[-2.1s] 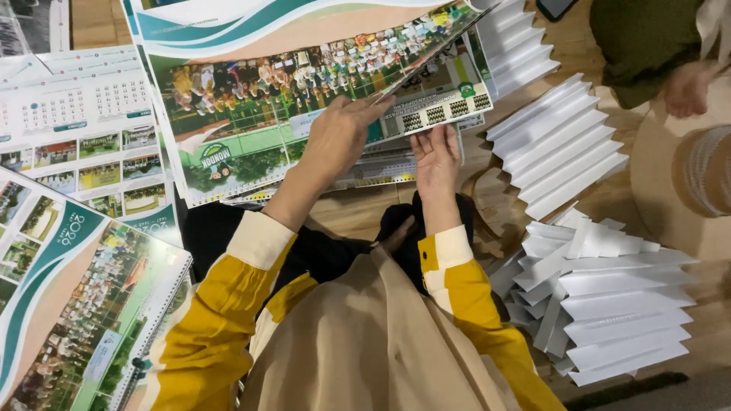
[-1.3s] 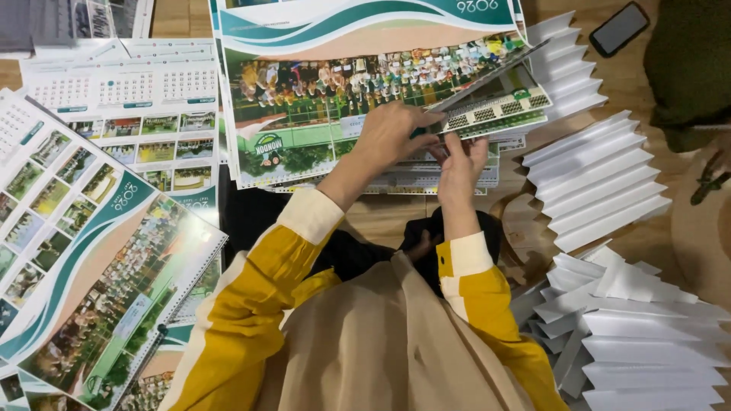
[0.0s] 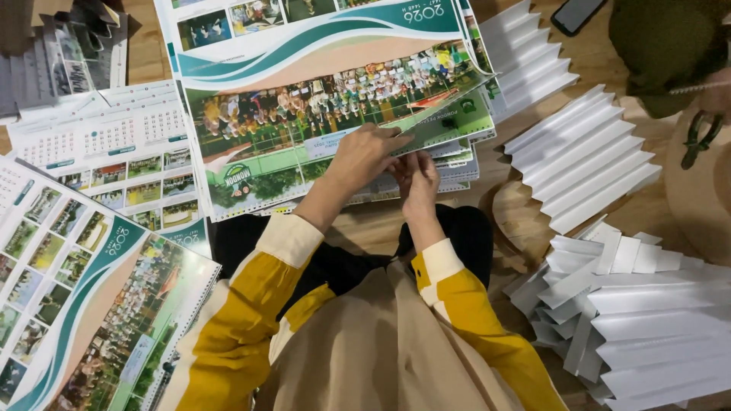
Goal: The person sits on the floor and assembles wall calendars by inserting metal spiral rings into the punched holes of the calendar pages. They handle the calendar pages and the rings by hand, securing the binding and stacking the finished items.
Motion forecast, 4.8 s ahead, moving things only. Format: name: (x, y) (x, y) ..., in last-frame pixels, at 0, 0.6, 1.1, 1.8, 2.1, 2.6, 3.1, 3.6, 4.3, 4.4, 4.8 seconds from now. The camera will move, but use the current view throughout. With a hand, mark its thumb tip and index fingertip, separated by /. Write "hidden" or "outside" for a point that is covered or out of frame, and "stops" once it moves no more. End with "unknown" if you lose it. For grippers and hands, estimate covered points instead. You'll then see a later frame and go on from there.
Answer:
set of punched calendar pages: (326, 91) (321, 79) (334, 73) (316, 156) (319, 157) (317, 131) (323, 13) (320, 31) (342, 128) (345, 136) (326, 134)
left hand: (392, 160)/(406, 142) (383, 129)/(401, 105) (267, 53)/(320, 4) (211, 228)/(169, 219) (215, 250)/(195, 250) (205, 207)/(198, 205) (153, 46)/(69, 40) (168, 102)/(122, 77) (216, 169)/(210, 161) (219, 172)/(210, 169) (208, 172)/(192, 162)
right hand: (412, 153)/(408, 154) (406, 148)/(406, 159) (404, 154)/(398, 154) (462, 201)/(462, 168) (449, 174)/(462, 156) (431, 149)/(446, 124) (487, 31)/(524, 7) (464, 73)/(489, 57) (470, 146)/(484, 127) (472, 145)/(485, 128) (452, 143)/(474, 116)

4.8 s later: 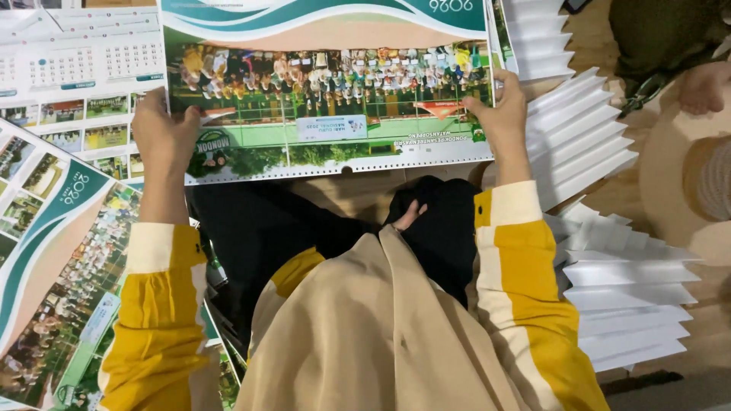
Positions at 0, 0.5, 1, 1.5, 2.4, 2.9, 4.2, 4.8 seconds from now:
set of punched calendar pages: (329, 80) (332, 85) (331, 87) (340, 91) stops
left hand: (193, 108)/(174, 95) (210, 190)/(173, 149) (215, 190)/(169, 150) (268, 144)/(254, 123) (384, 170)/(394, 159) (408, 190)/(410, 174) (411, 203)/(412, 195) (402, 187)/(403, 183)
right hand: (465, 101)/(491, 75) (477, 166)/(494, 130) (487, 170)/(514, 139) (605, 294)/(597, 296) (645, 273)/(646, 277) (465, 204)/(464, 195) (433, 201)/(428, 189) (469, 179)/(457, 175)

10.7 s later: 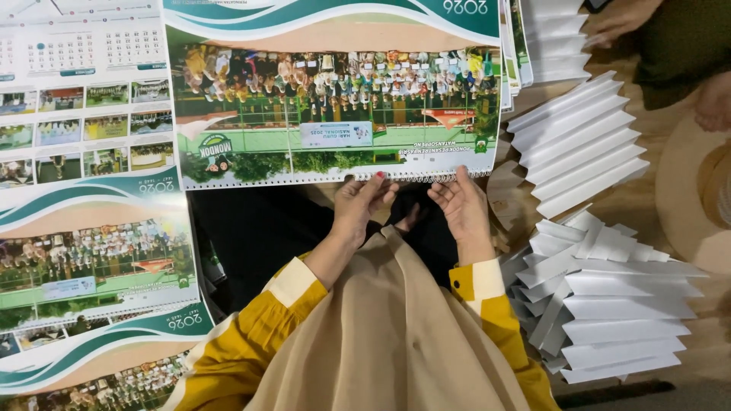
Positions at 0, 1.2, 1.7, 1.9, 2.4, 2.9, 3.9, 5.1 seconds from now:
white metal spiral binding ring: (421, 178) (433, 201) (435, 201) (443, 200) (431, 191) (424, 178) (426, 176) (418, 178)
left hand: (382, 173)/(381, 184) (393, 199)/(375, 179) (394, 198)/(355, 182) (407, 203)/(398, 188) (392, 196)/(383, 184) (386, 178)/(374, 183) stops
right hand: (463, 167)/(456, 183) (471, 189)/(509, 165) (473, 186)/(521, 160) (487, 184)/(520, 175) (486, 185)/(476, 176) (476, 167)/(470, 177) (479, 169)/(475, 177) (465, 168)/(459, 174)

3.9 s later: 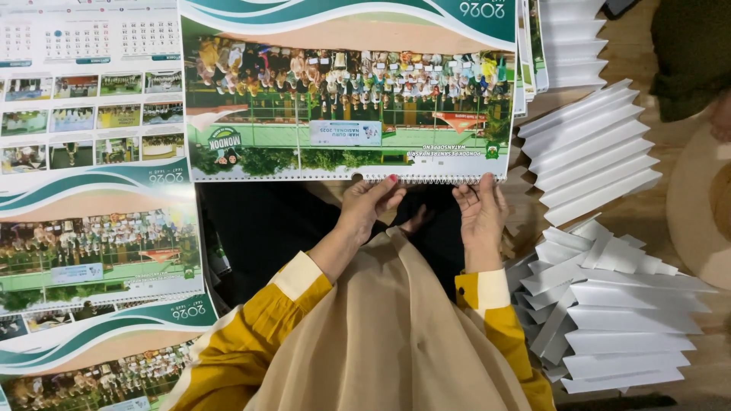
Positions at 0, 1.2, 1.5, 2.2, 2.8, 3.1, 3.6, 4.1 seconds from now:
set of punched calendar pages: (348, 87) (346, 87) (345, 87) (346, 88) (347, 88) (347, 88) (342, 87) (342, 102)
left hand: (393, 176)/(388, 186) (390, 178)/(386, 181) (389, 177)/(385, 180) (386, 175)/(371, 190) stops
right hand: (488, 174)/(483, 182) (474, 172)/(467, 178) (470, 171)/(469, 180) (461, 179)/(464, 182) (449, 177)/(451, 183) (440, 180)/(442, 181) (464, 175)/(471, 186) (610, 270)/(610, 269)

